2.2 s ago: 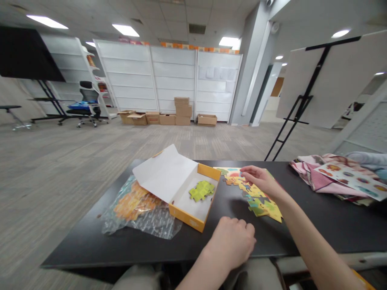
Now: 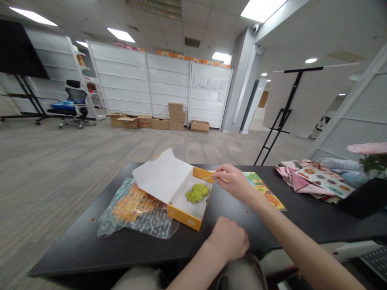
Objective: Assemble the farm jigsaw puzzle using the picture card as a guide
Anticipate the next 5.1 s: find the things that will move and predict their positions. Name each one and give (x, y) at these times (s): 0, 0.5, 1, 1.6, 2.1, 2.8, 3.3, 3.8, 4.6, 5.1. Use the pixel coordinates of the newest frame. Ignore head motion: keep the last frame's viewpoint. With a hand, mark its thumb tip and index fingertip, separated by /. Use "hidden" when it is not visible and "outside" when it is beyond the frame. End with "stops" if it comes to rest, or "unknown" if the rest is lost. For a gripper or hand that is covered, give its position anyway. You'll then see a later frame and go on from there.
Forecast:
green jigsaw corner piece: hidden (213, 172) (213, 172) (213, 172) (213, 172) (213, 172) (211, 174) (215, 168) (195, 200) (195, 200)
left hand: (245, 236)/(238, 237) (245, 238)/(238, 239) (216, 213)/(213, 201) (197, 212)/(198, 216) (200, 211)/(201, 202) (221, 227)/(219, 216) (220, 226)/(219, 218) (220, 226)/(219, 220) (221, 227)/(219, 223) (222, 227)/(219, 224)
right hand: (219, 176)/(216, 178) (220, 166)/(219, 168) (218, 185)/(221, 179) (220, 177)/(224, 182) (222, 170)/(221, 172) (213, 169)/(211, 170) (210, 176)/(214, 173) (220, 169)/(219, 170) (215, 173)/(217, 171) (218, 173)/(219, 172)

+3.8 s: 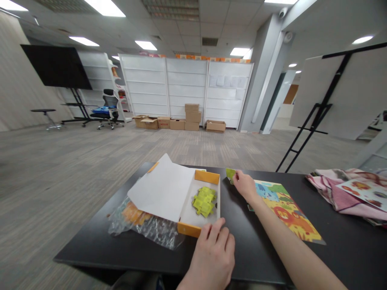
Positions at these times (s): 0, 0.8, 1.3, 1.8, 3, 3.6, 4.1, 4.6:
green jigsaw corner piece: (230, 174) (205, 209) (205, 209) (205, 209) hidden hidden hidden hidden
white-edged jigsaw piece: hidden (235, 179) (232, 177) (243, 178) (201, 214) hidden hidden hidden
left hand: (234, 246)/(233, 238) (235, 248)/(233, 242) stops
right hand: (236, 175)/(235, 176) (230, 179)/(232, 177) (234, 179)/(235, 179) (249, 175)/(245, 177) (238, 180)/(243, 178) (246, 180)/(242, 175) (247, 173)/(248, 172) (215, 188)/(214, 179)

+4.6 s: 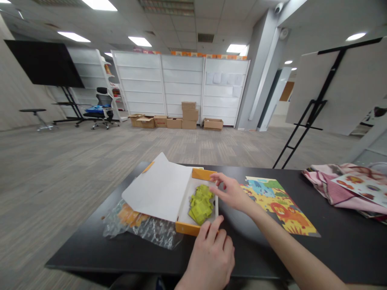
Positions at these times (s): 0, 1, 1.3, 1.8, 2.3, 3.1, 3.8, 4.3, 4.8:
assembled animal jigsaw section: (277, 202) (277, 202) (277, 202) (277, 202) (277, 202) (277, 202) (266, 206) (259, 206) (268, 208)
yellow patterned jigsaw piece: hidden hidden hidden hidden hidden (249, 203) (238, 196) (235, 188) (223, 180)
right hand: (213, 186)/(211, 178) (235, 191)/(241, 186) (235, 188)/(239, 185) (234, 185)/(240, 182) (250, 190)/(251, 188) (244, 198)/(238, 189) (238, 205)/(234, 193) (231, 191)/(234, 187) (228, 181)/(223, 179)

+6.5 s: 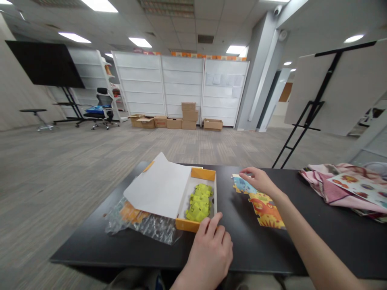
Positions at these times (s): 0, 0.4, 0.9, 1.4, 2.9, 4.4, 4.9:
blue jigsaw piece: (240, 184) (237, 184) (238, 183) (239, 183) (239, 183) (212, 206) (208, 207)
right hand: (239, 174)/(239, 175) (235, 179)/(235, 175) (236, 174)/(237, 172) (237, 172)/(240, 174) (239, 177)/(244, 179) (209, 208)/(206, 208) (206, 210)/(205, 214)

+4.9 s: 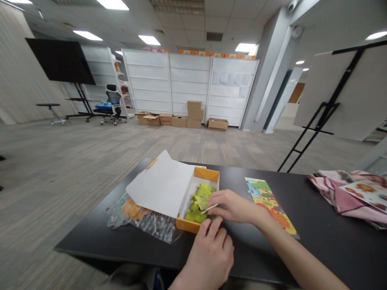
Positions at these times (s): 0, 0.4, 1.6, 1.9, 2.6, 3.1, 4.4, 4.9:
assembled animal jigsaw section: (268, 202) (268, 202) (268, 202) (268, 202) (268, 202) (267, 210) (278, 222) (278, 222)
blue jigsaw piece: (210, 209) (207, 203) (199, 211) (195, 210) hidden hidden hidden hidden
blue-green jigsaw edge piece: (250, 183) (250, 183) (250, 183) (250, 183) (251, 188) (249, 182) (226, 177) hidden
right hand: (208, 212)/(207, 215) (205, 205)/(208, 204) (201, 200)/(199, 193) (196, 217)/(192, 206) (237, 187)/(238, 190) (250, 179)/(250, 180) (234, 180)/(230, 179) (256, 187)/(263, 188)

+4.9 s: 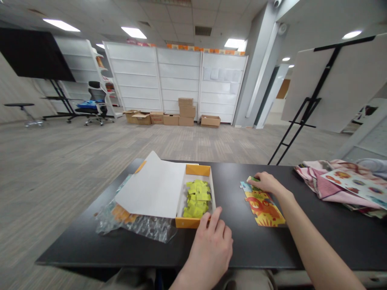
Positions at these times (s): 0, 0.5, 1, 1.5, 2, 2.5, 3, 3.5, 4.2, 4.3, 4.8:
assembled animal jigsaw section: (262, 205) (262, 205) (262, 205) (262, 205) (262, 205) (262, 205) (262, 205) (262, 205) (270, 219) (266, 216) (242, 194)
green jigsaw corner piece: (253, 180) (223, 174) hidden hidden hidden hidden hidden hidden hidden hidden hidden
blue and yellow jigsaw piece: (246, 187) (246, 187) (248, 187) (249, 187) (235, 186) hidden hidden hidden hidden hidden hidden
green and orange jigsaw piece: hidden hidden hidden hidden hidden (260, 193) (256, 189) (209, 201) hidden hidden hidden
right hand: (248, 181)/(255, 181) (230, 174)/(230, 176) unknown

